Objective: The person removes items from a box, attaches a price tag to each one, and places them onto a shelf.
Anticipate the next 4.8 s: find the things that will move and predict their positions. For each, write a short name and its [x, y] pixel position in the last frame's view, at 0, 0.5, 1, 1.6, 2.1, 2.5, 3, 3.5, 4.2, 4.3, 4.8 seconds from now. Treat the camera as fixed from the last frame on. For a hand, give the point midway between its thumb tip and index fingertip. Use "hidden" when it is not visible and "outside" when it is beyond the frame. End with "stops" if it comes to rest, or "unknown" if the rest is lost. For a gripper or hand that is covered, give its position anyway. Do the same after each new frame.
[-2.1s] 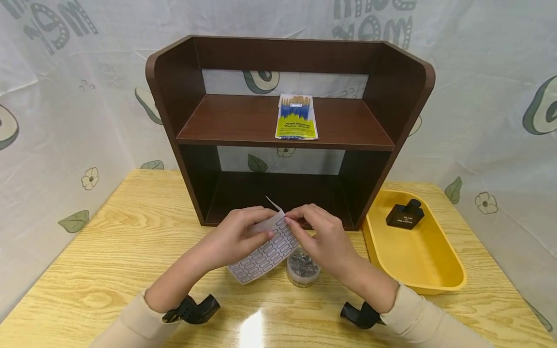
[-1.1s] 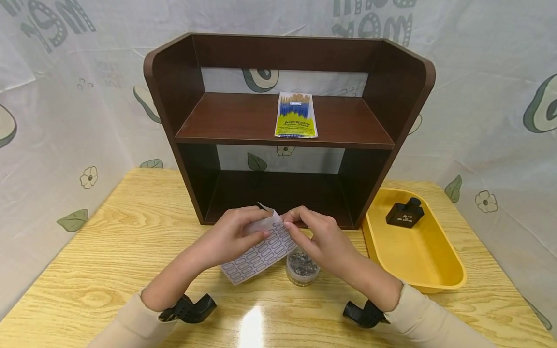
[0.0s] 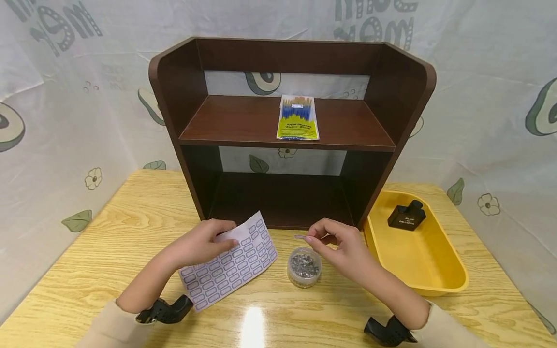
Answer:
sheet of blue-bordered price labels: [229, 264] [228, 280] stops
small price sticker: [301, 237] [317, 254] [317, 265] [315, 279] [312, 286] [310, 288] [307, 288] stops
left hand: [245, 243] [237, 255] [238, 257] [269, 243] [298, 253] [305, 259] [306, 262] [308, 267] stops
right hand: [313, 241] [326, 256] [325, 268] [325, 281] [323, 288] [320, 291] [317, 290] [316, 290] [315, 289] [317, 289] [317, 280]

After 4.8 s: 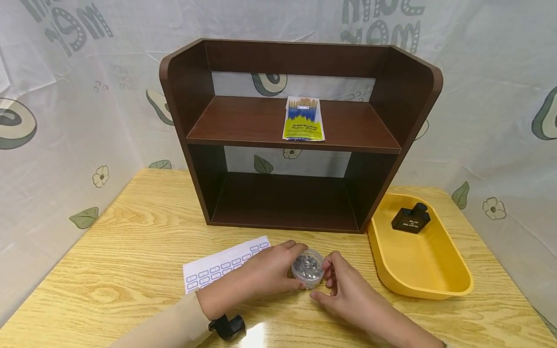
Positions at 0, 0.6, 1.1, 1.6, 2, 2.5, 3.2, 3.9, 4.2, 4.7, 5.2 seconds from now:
clear round tub of metal pins: [308, 269] [308, 269] [307, 269] [307, 269] [308, 269] [307, 269] [288, 250] [263, 218] [259, 210] stops
small price sticker: [309, 287] [308, 287] [307, 287] [306, 286] [307, 286] [306, 286] [286, 266] [261, 231] [257, 222] stops
left hand: [312, 268] [312, 268] [313, 268] [293, 230] [227, 183] [200, 165] stops
right hand: [321, 281] [316, 271] [316, 267] [315, 269] [314, 270] [314, 270] [296, 251] [272, 217] [269, 209] stops

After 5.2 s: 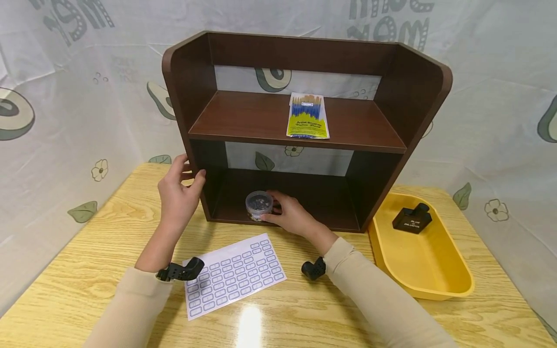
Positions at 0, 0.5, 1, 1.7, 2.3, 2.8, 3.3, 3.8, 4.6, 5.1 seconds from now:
black perfume bottle: [412, 218] [412, 218] [412, 218] [412, 218] [412, 218] [413, 218] [406, 219] [414, 202] [421, 205] [356, 239]
right hand: [267, 205] [275, 203] [295, 208] [368, 216] [420, 204] [422, 212] [418, 219] [432, 198] [438, 208] [368, 240]

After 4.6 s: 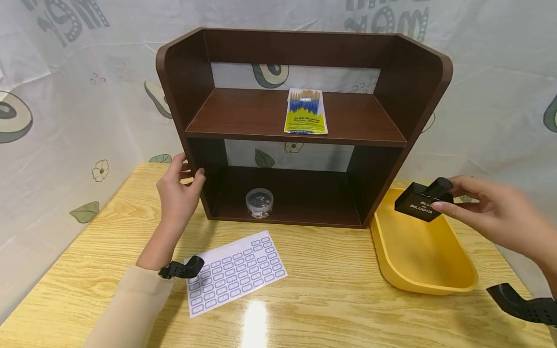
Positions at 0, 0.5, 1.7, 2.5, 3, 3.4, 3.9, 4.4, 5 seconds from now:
sheet of blue-bordered price labels: [235, 272] [235, 272] [235, 272] [235, 272] [235, 272] [239, 275] [240, 270] [252, 231] [271, 234]
black perfume bottle: [422, 200] [355, 236] [313, 258] stops
left hand: [203, 162] [203, 162] [204, 161] [206, 182] [235, 238] [247, 253] [253, 245] [269, 214] [293, 214]
right hand: [441, 203] [368, 236] [320, 258] [319, 259] [320, 259] [320, 259] [319, 250] [318, 220] [310, 212]

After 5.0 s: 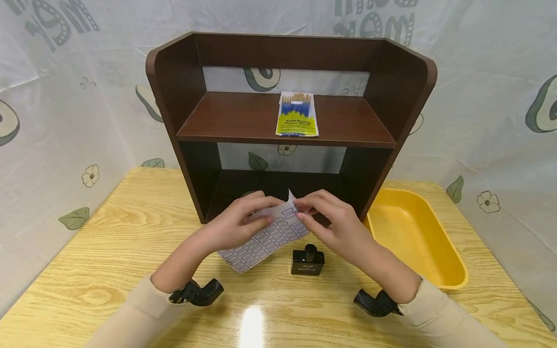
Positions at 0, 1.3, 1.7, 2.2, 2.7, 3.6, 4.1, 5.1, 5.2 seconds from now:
sheet of blue-bordered price labels: [263, 235] [265, 241] [263, 242] [262, 241] [263, 244] [261, 246] [260, 244] [239, 278] [239, 279]
small price sticker: hidden hidden hidden hidden hidden hidden [291, 216] [311, 228] [312, 232]
left hand: [286, 216] [291, 219] [292, 219] [291, 217] [291, 216] [290, 217] [285, 216] [252, 247] [249, 249]
right hand: [302, 214] [305, 215] [306, 214] [304, 213] [302, 214] [303, 214] [304, 218] [325, 232] [326, 236]

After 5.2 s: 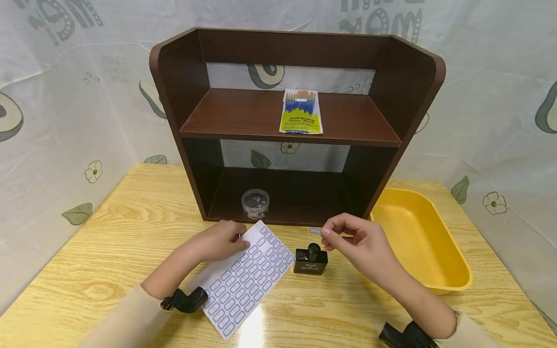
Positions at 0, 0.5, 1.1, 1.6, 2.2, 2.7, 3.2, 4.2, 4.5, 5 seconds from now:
small price sticker: [315, 231] [322, 243] [317, 266] [313, 272] [313, 269] [312, 269] stops
left hand: [251, 247] [241, 252] [271, 236] [309, 253] [311, 262] stops
right hand: [329, 235] [335, 248] [328, 269] [325, 275] [325, 274] [323, 274] [323, 274] [317, 258] stops

